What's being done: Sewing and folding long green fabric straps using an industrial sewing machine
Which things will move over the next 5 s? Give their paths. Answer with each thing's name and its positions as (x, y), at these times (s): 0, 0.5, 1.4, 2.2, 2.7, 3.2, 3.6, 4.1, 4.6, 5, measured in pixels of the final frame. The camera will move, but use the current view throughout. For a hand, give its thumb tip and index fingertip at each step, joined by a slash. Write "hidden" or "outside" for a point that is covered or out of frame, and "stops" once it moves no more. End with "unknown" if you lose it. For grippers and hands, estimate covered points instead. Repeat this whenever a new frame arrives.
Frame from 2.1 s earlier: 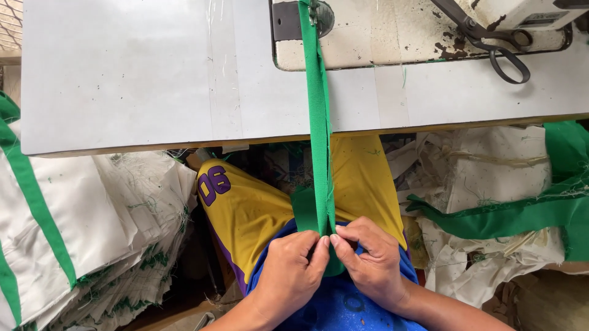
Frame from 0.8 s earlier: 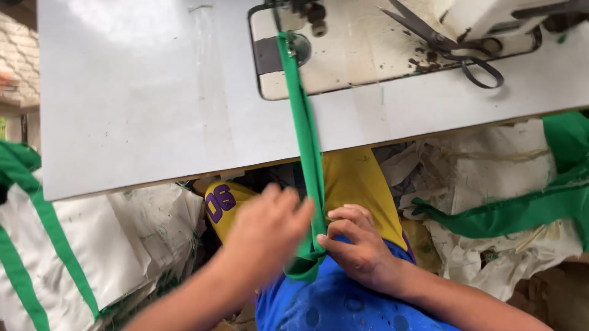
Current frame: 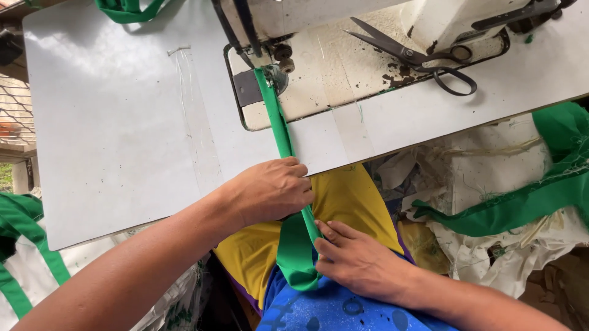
long green fabric strap: (288, 154) (305, 206) (298, 177) (293, 177) (291, 183) (294, 185) (296, 191) (286, 165) (282, 155) (281, 145)
left hand: (303, 190)/(294, 198) (298, 192)/(295, 202) (280, 128)/(274, 137) (280, 124)/(272, 122) (287, 140)/(278, 110) (293, 177)/(286, 148) (299, 175)/(288, 152) (289, 149)/(277, 125) (287, 139)/(276, 122) (282, 150)/(273, 140)
right hand: (322, 261)/(325, 262) (329, 265)/(329, 262) (327, 266)/(338, 264) (316, 267)/(332, 273) (318, 275)/(312, 271) (317, 263)/(317, 262) (326, 267)/(315, 263) (307, 229)/(299, 227) (298, 198)/(290, 197) (300, 197)/(289, 192)

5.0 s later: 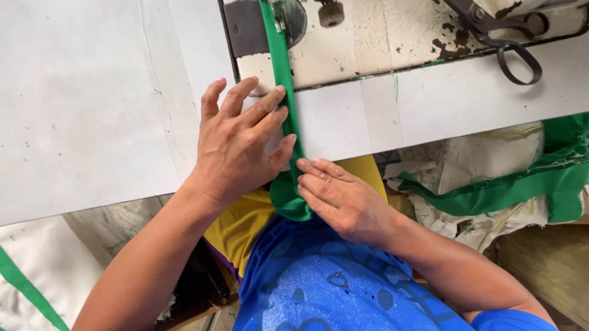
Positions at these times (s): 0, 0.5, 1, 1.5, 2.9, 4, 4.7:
long green fabric strap: (292, 124) (292, 113) (282, 80) (280, 101) (316, 204) (313, 216) (310, 224)
left hand: (291, 130)/(281, 115) (298, 133)/(285, 120) (283, 93)/(265, 87) (265, 29)/(264, 3) (341, 320)/(357, 319) (322, 293)/(315, 309) (323, 303)/(314, 320)
right hand: (311, 197)/(297, 187) (307, 180)/(296, 170) (295, 127)/(286, 122) (279, 65)/(277, 55) (351, 277)/(332, 264) (333, 291)/(334, 289) (332, 312)/(327, 301)

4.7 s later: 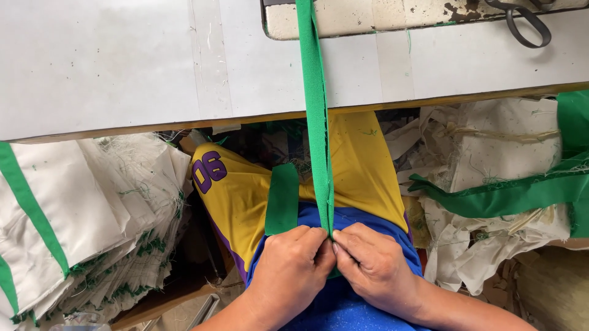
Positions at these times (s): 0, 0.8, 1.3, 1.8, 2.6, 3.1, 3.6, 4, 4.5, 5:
long green fabric strap: (320, 156) (327, 140) (332, 154) (331, 148) (330, 133) (326, 123) (325, 122) (327, 122) (323, 127) (323, 118)
left hand: (327, 242)/(315, 256) (321, 232)/(324, 229) (330, 128)/(310, 133) (324, 123)/(310, 132) (329, 88)/(327, 102) (312, 40)/(303, 47) (313, 65)/(305, 65) (321, 58)/(305, 64) (310, 62)/(303, 76) (315, 42)/(311, 15)
right hand: (336, 244)/(331, 234) (340, 230)/(335, 220) (351, 223)/(340, 226) (355, 216)/(350, 217) (349, 229)/(337, 217) (344, 228)/(334, 220) (340, 227)/(334, 222) (339, 231)/(334, 227) (336, 230)/(329, 225) (336, 228)/(331, 221)

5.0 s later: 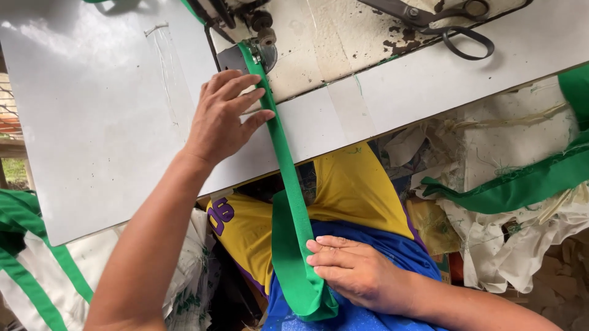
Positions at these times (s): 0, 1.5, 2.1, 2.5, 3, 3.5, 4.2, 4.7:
long green fabric strap: (291, 179) (278, 151) (265, 127) (257, 120) (253, 116) (251, 113) (234, 87) (224, 84)
left hand: (272, 113)/(263, 92) (283, 130)/(272, 113) (271, 120)/(263, 103) (265, 101)/(258, 89) (267, 124)/(265, 114) (271, 129)/(264, 130) (251, 84)/(244, 77) (238, 66)/(224, 27)
right hand: (321, 279)/(317, 272) (307, 216)/(302, 211) (288, 175)/(281, 172) (276, 142)/(274, 142) (278, 148)/(271, 143) (281, 147)/(279, 143) (259, 98)/(252, 94) (265, 76)/(248, 70)

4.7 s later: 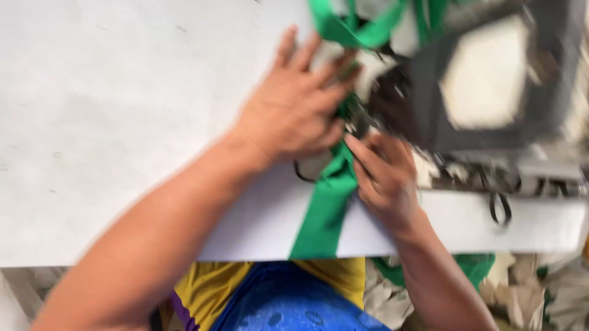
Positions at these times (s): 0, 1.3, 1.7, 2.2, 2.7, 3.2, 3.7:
long green fabric strap: (341, 165) (354, 228) outside outside outside outside outside
left hand: (338, 124)/(354, 75) (288, 263)/(303, 258) outside/(294, 319) outside (308, 329)/outside outside outside
right hand: (358, 151)/(346, 135) (313, 259)/(320, 244) outside/(293, 321) (344, 322)/(335, 323) outside outside outside

